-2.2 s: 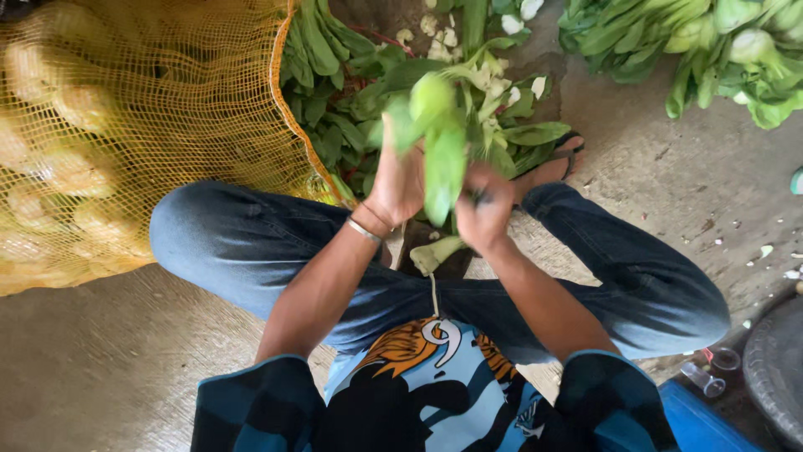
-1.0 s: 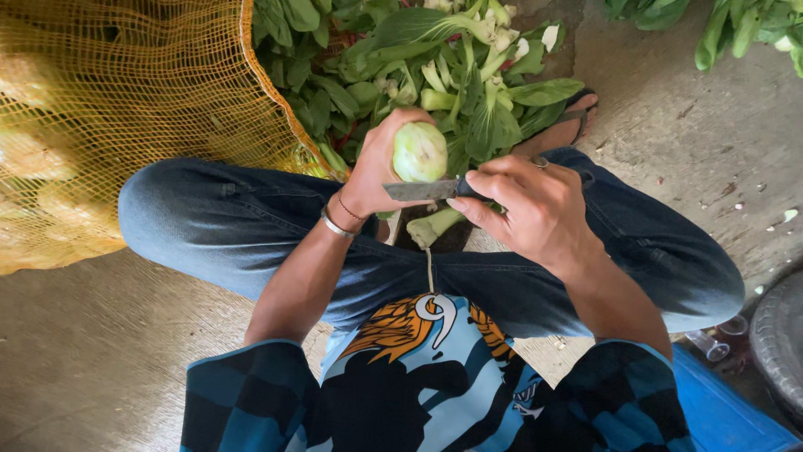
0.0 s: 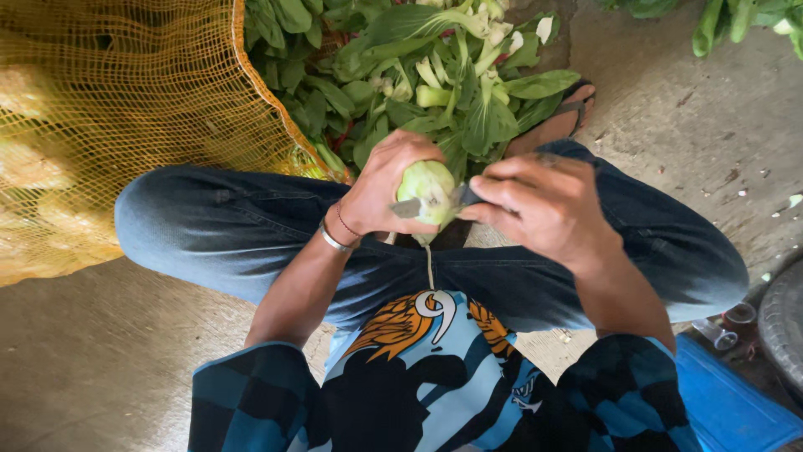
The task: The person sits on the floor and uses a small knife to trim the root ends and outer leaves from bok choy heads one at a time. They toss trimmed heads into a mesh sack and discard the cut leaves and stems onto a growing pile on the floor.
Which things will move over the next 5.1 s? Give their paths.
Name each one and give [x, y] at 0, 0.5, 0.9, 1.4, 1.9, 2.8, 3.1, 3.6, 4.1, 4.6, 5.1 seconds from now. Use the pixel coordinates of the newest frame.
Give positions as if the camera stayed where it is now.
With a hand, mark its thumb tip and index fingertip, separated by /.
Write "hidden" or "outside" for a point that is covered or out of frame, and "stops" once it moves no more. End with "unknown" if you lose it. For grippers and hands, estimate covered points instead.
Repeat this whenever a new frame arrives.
small black-handled knife: [457, 197] [527, 128] [493, 178] [545, 157] [488, 122] [467, 194] [447, 206] [460, 211] [507, 145] [457, 217] [600, 46]
bok choy head: [425, 191] [437, 192] [445, 172] [439, 201] [426, 191] [425, 177] [423, 188] [414, 205] [418, 212] [418, 165] outside
left hand: [439, 226]/[440, 158] [447, 226]/[448, 156] [459, 221]/[432, 140] [440, 224]/[466, 177] [403, 131]/[441, 142] [439, 225]/[447, 169] [436, 228]/[446, 181] [427, 238]/[437, 193] [426, 245]/[438, 201] [407, 132]/[402, 120] [419, 131]/[405, 109]
right hand: [465, 211]/[482, 187] [529, 147]/[551, 121] [438, 202]/[459, 147] [501, 177]/[501, 138] [450, 179]/[448, 130] [479, 199]/[495, 173] [454, 218]/[481, 189] [458, 225]/[486, 192] [509, 159]/[534, 145] [424, 169]/[417, 159] outside

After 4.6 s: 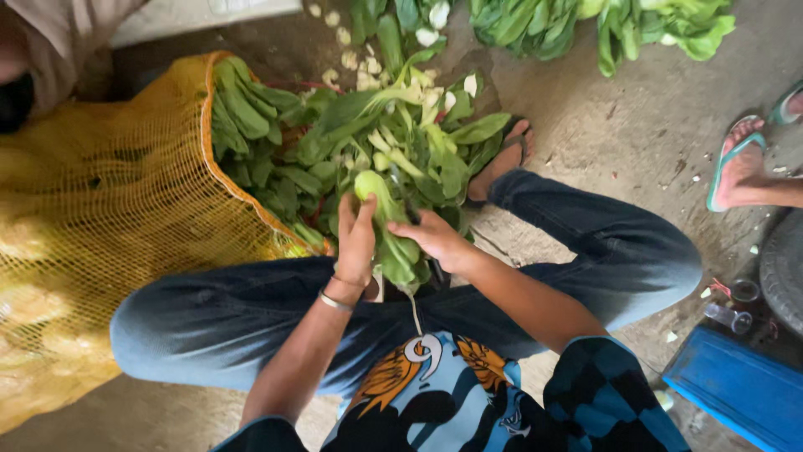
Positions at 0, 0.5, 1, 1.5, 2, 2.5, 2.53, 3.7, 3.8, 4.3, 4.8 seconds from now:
small black-handled knife: [433, 261] [507, 95] [416, 131] [347, 158] [386, 145] hidden hidden [417, 205] [414, 212] [430, 179] [424, 222]
bok choy head: [386, 223] [503, 16] hidden hidden hidden hidden hidden hidden hidden hidden hidden
bok choy head: hidden hidden hidden hidden hidden [320, 175] [320, 172] [409, 237] [406, 246] [410, 231] [397, 224]
left hand: [369, 197]/[364, 188] [378, 194]/[362, 178] [420, 231]/[410, 209] [383, 205]/[372, 194] [359, 199]/[347, 206] [381, 200]/[364, 192] [383, 200]/[366, 191] [419, 239]/[414, 206] [420, 241]/[417, 212] [425, 243]/[416, 206] [413, 242]/[402, 205]
right hand: [392, 226]/[385, 218] [527, 5]/[510, 42] [300, 183]/[312, 161] [330, 179]/[342, 177] [364, 155]/[365, 152] [306, 178]/[320, 152] [307, 174]/[321, 148] [410, 230]/[413, 183] [409, 231]/[409, 188] [426, 195]/[429, 172] [429, 232]/[449, 206]

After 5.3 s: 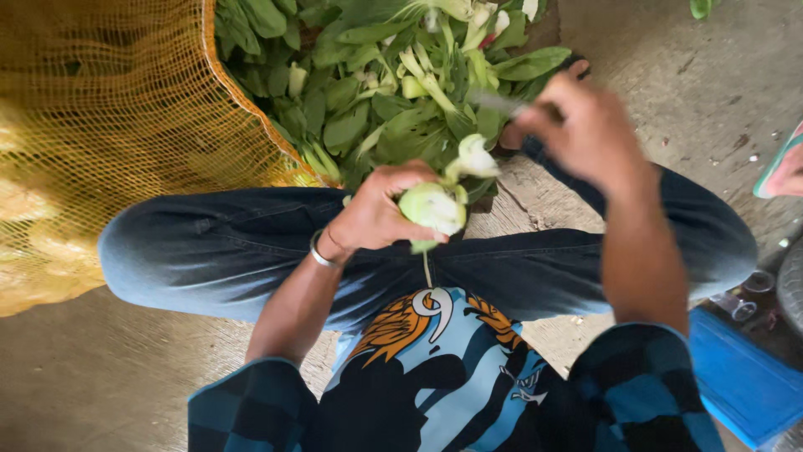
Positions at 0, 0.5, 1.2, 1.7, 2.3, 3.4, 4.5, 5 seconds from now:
small black-handled knife: [514, 108] [476, 138] [494, 137] [459, 167] [445, 190] [465, 171] hidden hidden
bok choy head: [432, 208] [436, 182] [418, 176] [404, 224] [396, 200] [399, 208] hidden hidden
left hand: [439, 234]/[440, 193] [441, 183]/[422, 121] [430, 191]/[425, 141] [433, 215]/[451, 177] [408, 182]/[430, 152] [397, 230]/[426, 199] [459, 248]/[448, 215] [442, 201]/[430, 165]
right hand: [520, 117]/[541, 114] [446, 190]/[453, 166] [504, 136]/[514, 136] [448, 221]/[460, 172] [447, 205]/[464, 176] [470, 185]/[476, 159] [350, 120]/[352, 118] [352, 133]/[374, 117]

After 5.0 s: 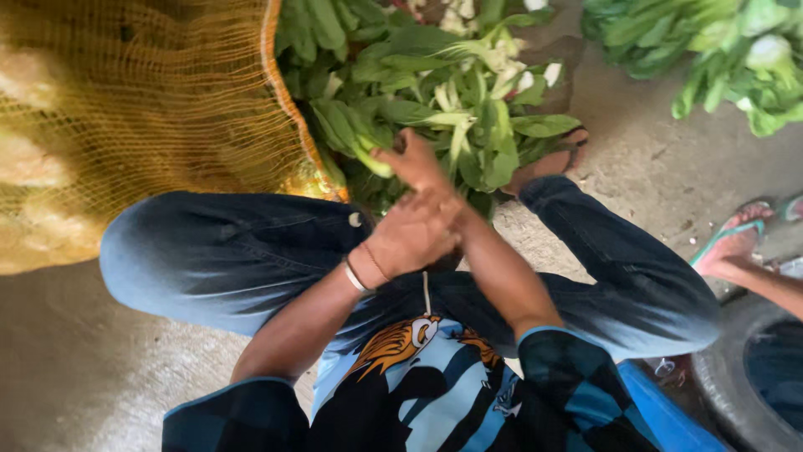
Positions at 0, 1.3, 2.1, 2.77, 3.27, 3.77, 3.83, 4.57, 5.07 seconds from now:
small black-handled knife: hidden [458, 231] [480, 233] [448, 251] [471, 218] [659, 71] [580, 91] [358, 160] [482, 153]
small bok choy head: [358, 141] [437, 204] [430, 217] [435, 228] [455, 213] hidden hidden hidden hidden
bok choy head: hidden [331, 167] [331, 167] [331, 167] [331, 167] [331, 167] [331, 167] [334, 155] [446, 183]
left hand: [455, 241]/[450, 204] [454, 219]/[441, 192] [449, 230]/[439, 203] [458, 228]/[444, 211] [458, 236]/[453, 183] [470, 243]/[453, 191] [472, 255]/[459, 216] [462, 245]/[450, 225] [435, 195]/[436, 142]
right hand: [371, 152]/[391, 140] [462, 246]/[489, 228] [479, 245]/[503, 228] [464, 258]/[488, 242] [456, 241]/[472, 199] [675, 13]/[679, 5] [615, 28]/[623, 18] [336, 181]/[363, 153] [457, 180]/[473, 147]

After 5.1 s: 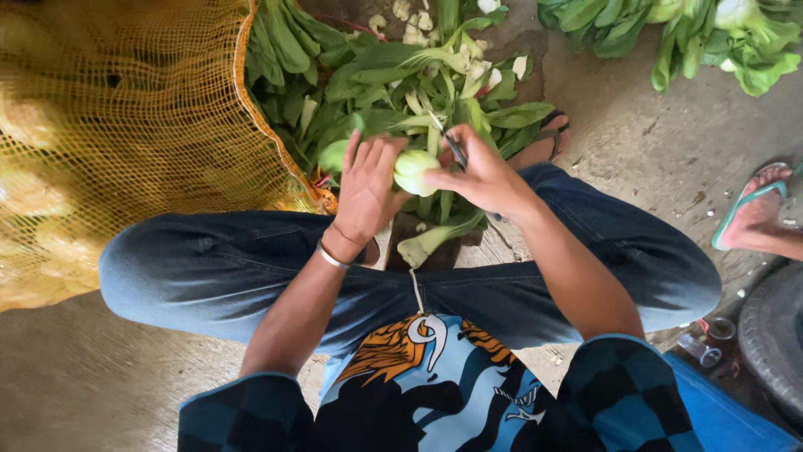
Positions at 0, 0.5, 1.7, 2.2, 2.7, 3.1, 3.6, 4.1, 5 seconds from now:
small black-handled knife: [452, 144] [425, 208] [435, 219] [464, 166] [443, 173] [427, 200] outside [447, 55] [330, 157]
bok choy head: [408, 169] [408, 179] [416, 196] [419, 228] [381, 213] [411, 219] outside hidden hidden
left hand: [413, 191]/[402, 138] [431, 200]/[400, 154] [422, 242]/[422, 186] [425, 260]/[430, 220] [323, 168]/[391, 133] [311, 137]/[294, 133] [402, 152]/[394, 138] [439, 195]/[425, 166] [447, 207]/[431, 171]
right hand: [431, 173]/[444, 142] [439, 221]/[459, 200] [435, 231]/[455, 203] [475, 175]/[495, 179] [432, 194]/[421, 176] [408, 212]/[408, 200] outside [319, 143]/[322, 136] [306, 159]/[313, 153]

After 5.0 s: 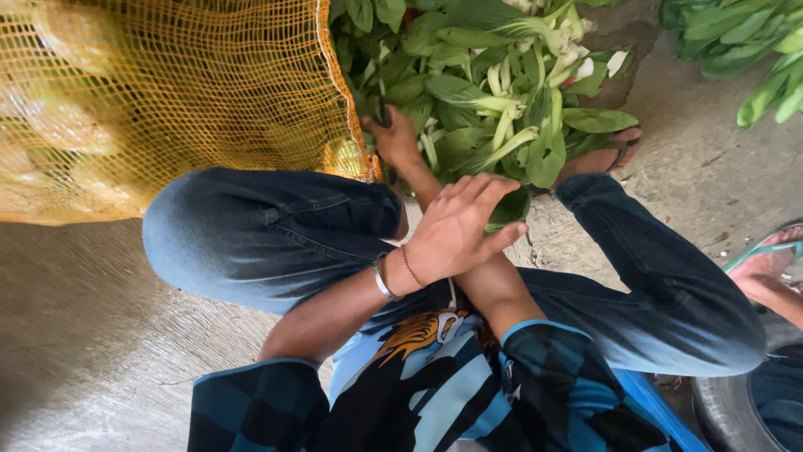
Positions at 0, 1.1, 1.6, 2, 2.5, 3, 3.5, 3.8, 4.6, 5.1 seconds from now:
small black-handled knife: [384, 113] hidden [531, 251] [529, 244] [522, 227] [526, 232] [530, 237] [546, 237] [630, 163] [552, 188]
large bok choy head: hidden [533, 157] [494, 134] [501, 163] [510, 166] [508, 177] [501, 185] [497, 204] [487, 238] [503, 210]
left hand: [523, 230]/[516, 185] [481, 121]/[528, 119] [513, 181]/[483, 91] [517, 201]/[496, 119] [518, 206]/[501, 128] [508, 206]/[498, 147] [508, 216]/[484, 151] [502, 230]/[489, 170] [487, 267]/[502, 200] [502, 248]/[505, 175]
right hand: [358, 110]/[366, 103] [508, 236]/[516, 227] [522, 267]/[544, 242] [533, 256]/[560, 237] [534, 247]/[559, 236] [530, 250]/[555, 239] [535, 254]/[559, 243] [549, 257]/[572, 245] [602, 205]/[619, 196] [551, 217]/[565, 187]

